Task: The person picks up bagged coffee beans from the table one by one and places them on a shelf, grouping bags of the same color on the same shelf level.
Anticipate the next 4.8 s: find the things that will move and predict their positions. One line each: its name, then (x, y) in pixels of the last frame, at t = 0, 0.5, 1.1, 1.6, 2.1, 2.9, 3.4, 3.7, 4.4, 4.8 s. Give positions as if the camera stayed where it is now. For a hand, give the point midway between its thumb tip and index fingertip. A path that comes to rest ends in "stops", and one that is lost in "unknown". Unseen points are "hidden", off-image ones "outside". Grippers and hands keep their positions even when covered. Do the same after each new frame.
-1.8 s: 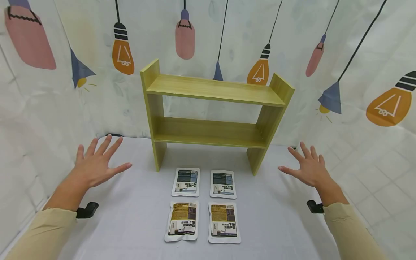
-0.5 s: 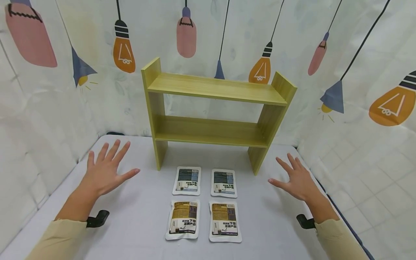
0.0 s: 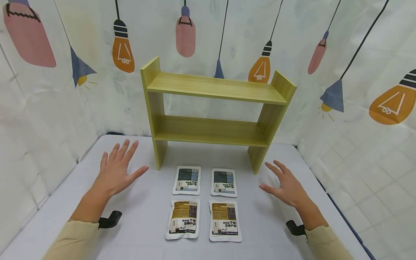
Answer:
left hand: (133, 155) (138, 150) (140, 140) (144, 130) (146, 121) (146, 118) stops
right hand: (259, 176) (247, 180) (233, 181) (227, 178) (223, 177) (219, 181) stops

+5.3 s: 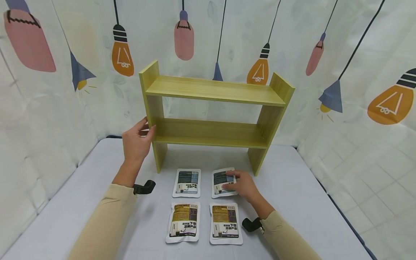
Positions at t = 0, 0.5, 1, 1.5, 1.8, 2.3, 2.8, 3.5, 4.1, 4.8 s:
white coffee bag with blue-green label: (224, 183) (225, 181) (228, 177) (230, 173) (233, 171) (237, 167) (240, 160) (244, 150) (248, 139) (251, 129)
right hand: (218, 183) (219, 180) (223, 176) (226, 172) (228, 169) (233, 165) (237, 159) (242, 148) (246, 138) (249, 125)

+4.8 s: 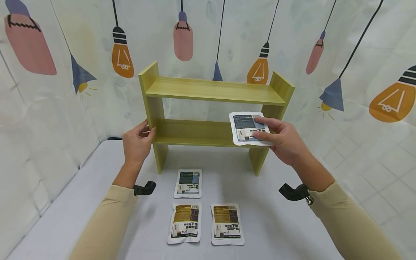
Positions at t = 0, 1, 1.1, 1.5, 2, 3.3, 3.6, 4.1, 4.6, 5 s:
white coffee bag with blue-green label: (250, 129) (250, 119) (250, 118) (250, 113) (249, 107) (248, 100) (248, 99) (247, 97) (246, 95) (246, 93)
right hand: (248, 125) (249, 114) (249, 113) (250, 108) (249, 104) (247, 102) (246, 100) (246, 99) (246, 96) (245, 95)

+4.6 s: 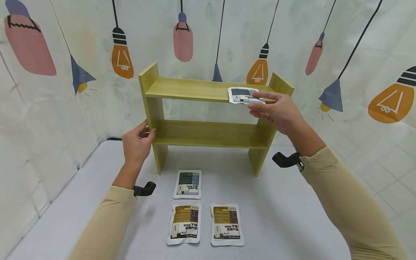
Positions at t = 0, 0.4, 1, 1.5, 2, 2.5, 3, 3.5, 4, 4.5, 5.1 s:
right hand: (246, 97) (245, 96) (246, 96) (247, 96) (247, 95) (246, 94) (239, 106) (230, 127) (222, 142) (213, 156) (204, 168)

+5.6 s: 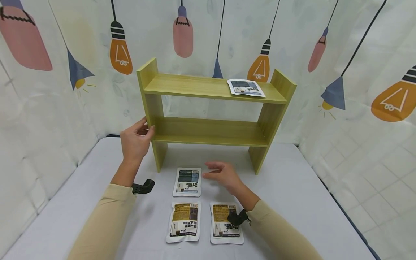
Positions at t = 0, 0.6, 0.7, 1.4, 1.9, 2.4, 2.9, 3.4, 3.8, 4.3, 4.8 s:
right hand: (196, 172) (190, 177) (188, 178) (183, 179) (182, 181) (181, 182) (180, 181) (181, 180) (181, 180) (181, 181) (183, 178)

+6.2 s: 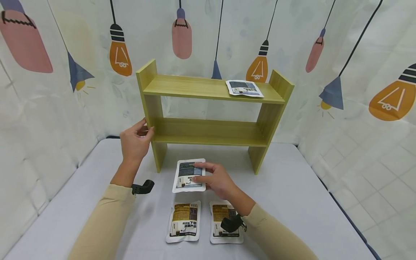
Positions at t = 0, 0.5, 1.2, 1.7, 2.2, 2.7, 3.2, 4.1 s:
white coffee bag with blue-green label: (190, 176) (190, 173) (191, 167) (191, 162) (191, 156) (191, 148) (191, 139) (192, 123)
right hand: (186, 173) (187, 172) (189, 166) (190, 161) (190, 155) (190, 146) (191, 138) (191, 121)

